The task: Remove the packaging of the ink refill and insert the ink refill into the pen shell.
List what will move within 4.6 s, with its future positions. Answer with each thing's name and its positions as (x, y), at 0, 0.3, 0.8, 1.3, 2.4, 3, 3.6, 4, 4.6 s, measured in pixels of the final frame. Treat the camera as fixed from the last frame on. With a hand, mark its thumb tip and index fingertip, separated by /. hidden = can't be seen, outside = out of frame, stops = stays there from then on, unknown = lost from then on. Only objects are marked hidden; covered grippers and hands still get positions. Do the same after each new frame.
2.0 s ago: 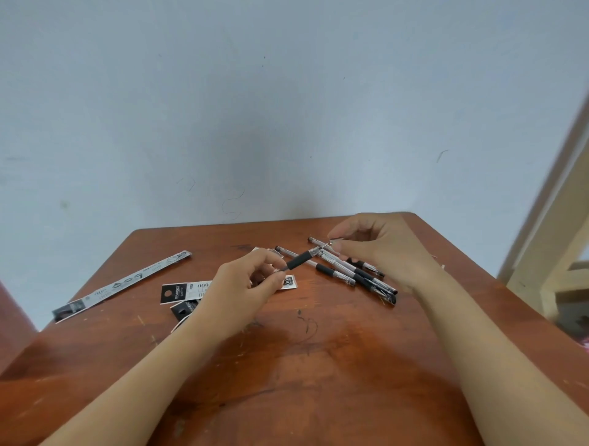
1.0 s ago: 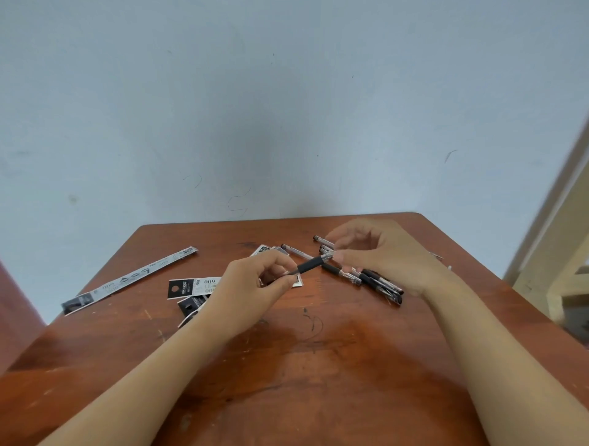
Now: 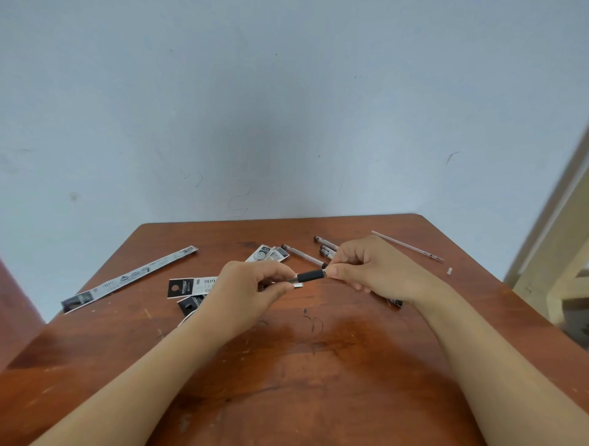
clear gel pen with black grip: (294, 279) (297, 277) (283, 272) (279, 267) (278, 280) (280, 279) (289, 280) (289, 278) (372, 232)
metal pen tip cone: (327, 273) (334, 271) (327, 261) (328, 260) hidden hidden hidden hidden hidden
clear pen cap with black clip: hidden hidden (393, 264) (345, 256) (329, 275) (326, 275) (323, 277) (328, 274) (403, 240)
left hand: (291, 283)/(298, 273) (300, 280)/(302, 279) (287, 274)/(294, 267) (286, 268)/(295, 259) (285, 278)/(292, 276) (285, 279)/(291, 279) (287, 279)/(291, 277) (287, 277)/(290, 275) (310, 300)/(318, 288)
right hand: (320, 265)/(331, 276) (325, 256)/(333, 277) (404, 266)/(396, 267) (331, 261)/(323, 254) (316, 283)/(308, 276) (315, 284)/(310, 278) (315, 283)/(311, 280) (312, 279)/(311, 277) (397, 237)/(394, 235)

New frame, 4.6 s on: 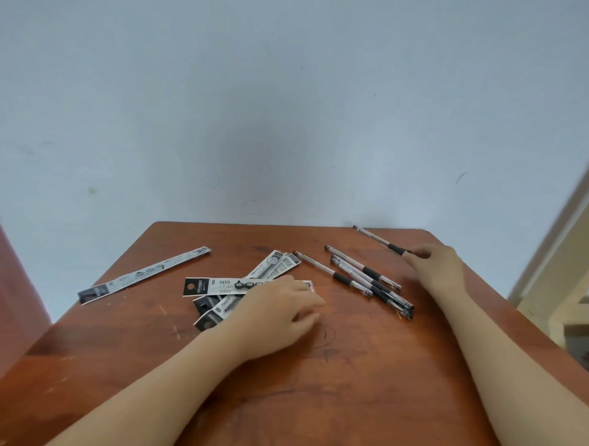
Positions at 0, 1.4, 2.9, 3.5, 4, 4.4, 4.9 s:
clear pen cap with black clip: (412, 255) hidden (403, 267) stops
clear gel pen with black grip: (363, 268) (364, 239) (238, 228) (285, 263) (293, 271) (301, 277) (304, 280)
clear pen cap with black clip: (391, 283) (390, 252) hidden (335, 305) (337, 320) stops
metal pen tip cone: hidden hidden (274, 211) (321, 255) (330, 268) (335, 276) (332, 279)
left hand: (324, 308)/(331, 296) (318, 300)/(323, 297) (247, 236)/(243, 240) (282, 267)/(289, 259) (295, 273)/(297, 268) (300, 279)/(303, 272) (300, 281)/(299, 281)
right hand: (407, 252)/(404, 249) (386, 246)/(386, 255) (399, 241)/(397, 256) (315, 304)/(309, 294) (335, 256)/(328, 285) (326, 259)/(330, 293) (326, 267)/(323, 293)

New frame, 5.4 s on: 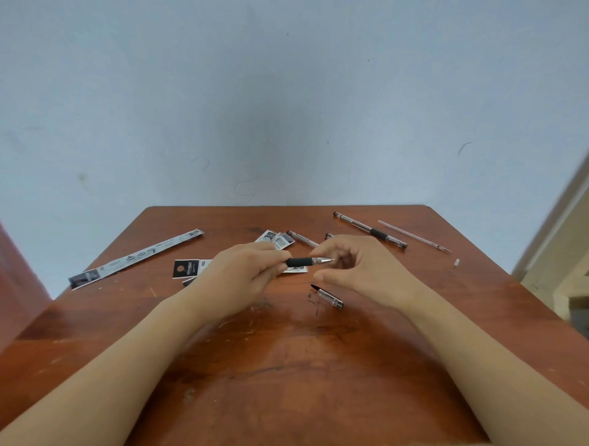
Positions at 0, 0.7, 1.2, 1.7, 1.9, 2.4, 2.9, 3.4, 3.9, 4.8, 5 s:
clear gel pen with black grip: (284, 263) (285, 259) (281, 254) (274, 246) (274, 246) (277, 250) (281, 257) (270, 250) (287, 285) (288, 306) (287, 307)
metal pen tip cone: (323, 260) (318, 256) (330, 246) (345, 248) (356, 262) (355, 294) stops
empty clear ink refill: hidden hidden (315, 251) (309, 238) (307, 238) (309, 243) (318, 253) (306, 246) (407, 221) (399, 235) (396, 235)
left hand: (291, 262)/(291, 264) (288, 258)/(293, 258) (282, 252)/(289, 252) (276, 244)/(285, 243) (275, 244)/(284, 244) (280, 248)/(287, 247) (284, 259)/(293, 252) (275, 251)/(283, 242) (292, 283)/(308, 281) (299, 307)/(313, 301) (296, 279)/(302, 274)
right hand: (307, 272)/(305, 260) (309, 248)/(306, 256) (320, 247)/(319, 244) (336, 250)/(331, 246) (350, 263)/(344, 263) (352, 291)/(335, 291) (325, 251)/(326, 248) (348, 236)/(345, 241) (448, 223)/(443, 226) (448, 248)/(442, 251) (423, 227)/(422, 236)

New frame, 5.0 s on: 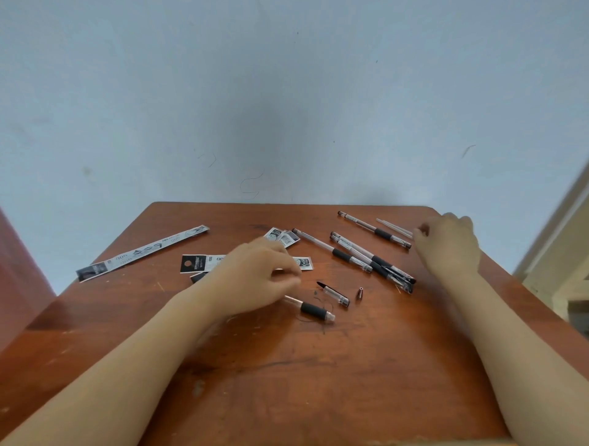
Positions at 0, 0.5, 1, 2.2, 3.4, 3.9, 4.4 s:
black and white refill packet: (219, 262) (262, 263) (288, 252) (284, 242) (285, 238) (286, 239) (268, 230)
left hand: (302, 276)/(308, 271) (269, 255)/(279, 243) (283, 253)/(289, 253) (274, 266)/(293, 235) (272, 256)/(291, 227) (275, 252)/(294, 228) (267, 238)/(279, 215)
right hand: (428, 228)/(426, 237) (320, 255)/(314, 257) (314, 252)/(311, 235) (367, 224)/(352, 214) (338, 235)/(335, 232) (332, 240)/(333, 236) (371, 212)/(376, 214)

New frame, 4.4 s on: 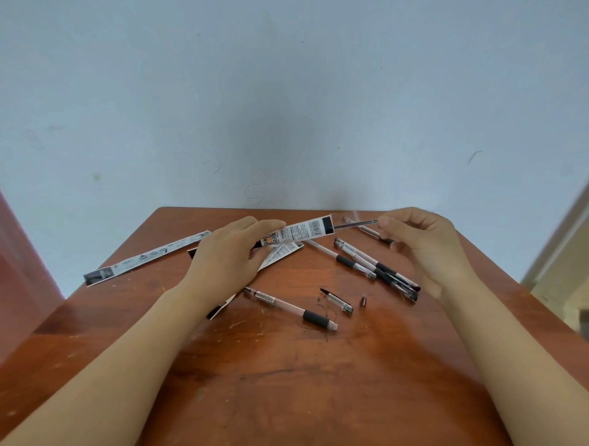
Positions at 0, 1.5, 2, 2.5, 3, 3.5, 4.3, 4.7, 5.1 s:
black and white refill packet: (271, 236) (160, 259) stops
black ink refill: (354, 224) (332, 235) (310, 250) (313, 248) (300, 241) (299, 242) (301, 247) (315, 241) (337, 248)
tiny white refill tip protector: hidden hidden hidden hidden (448, 194) hidden hidden (471, 275) (471, 275)
left hand: (270, 244)/(283, 221) (279, 232)/(280, 218) (296, 257)/(309, 246) (292, 248)/(307, 248) (283, 239)/(296, 239) (285, 244)/(298, 239) (287, 251)/(300, 246) (304, 249)/(317, 248) (323, 259)/(322, 271)
right hand: (375, 219)/(380, 221) (369, 223)/(375, 225) (346, 229)/(351, 243) (349, 229)/(359, 244) (447, 191)/(451, 196) (460, 261)/(463, 272) (468, 275)/(475, 275) (349, 234)/(345, 244) (341, 231)/(336, 241)

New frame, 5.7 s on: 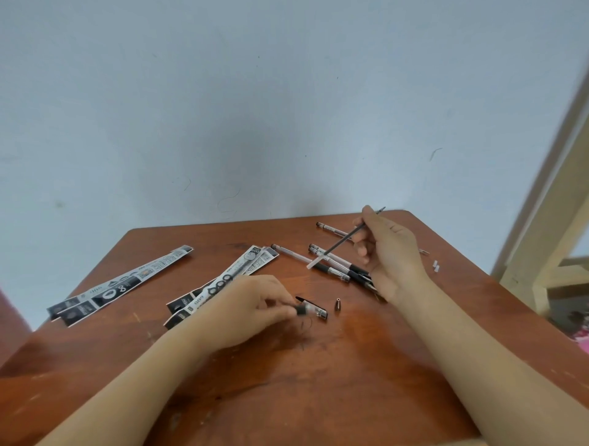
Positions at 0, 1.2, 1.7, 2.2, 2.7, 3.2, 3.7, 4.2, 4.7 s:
clear gel pen with black grip: (281, 307) (275, 272) (277, 276) (273, 269) (264, 260) (265, 262) (263, 262) (265, 263) (270, 267)
metal pen tip cone: (337, 304) (337, 304) (337, 304) (337, 304) (337, 304) (339, 305) (369, 336) (369, 326) (343, 278)
black ink refill: (346, 238) (339, 233) (339, 235) (319, 238) (289, 238) (292, 241) (290, 242) (292, 244) (298, 249)
left hand: (297, 305)/(305, 308) (279, 265)/(292, 269) (282, 270)/(294, 273) (277, 263)/(290, 266) (268, 253)/(279, 256) (270, 256)/(281, 256) (270, 257)/(279, 257) (272, 258)/(281, 256) (277, 262)/(286, 261)
right hand: (362, 206)/(354, 222) (361, 207)/(350, 219) (360, 207)/(350, 221) (329, 218)/(319, 232) (322, 297)/(319, 292) (322, 288)/(328, 300) (362, 341)/(354, 326) (362, 328)/(358, 326) (340, 277)/(335, 276)

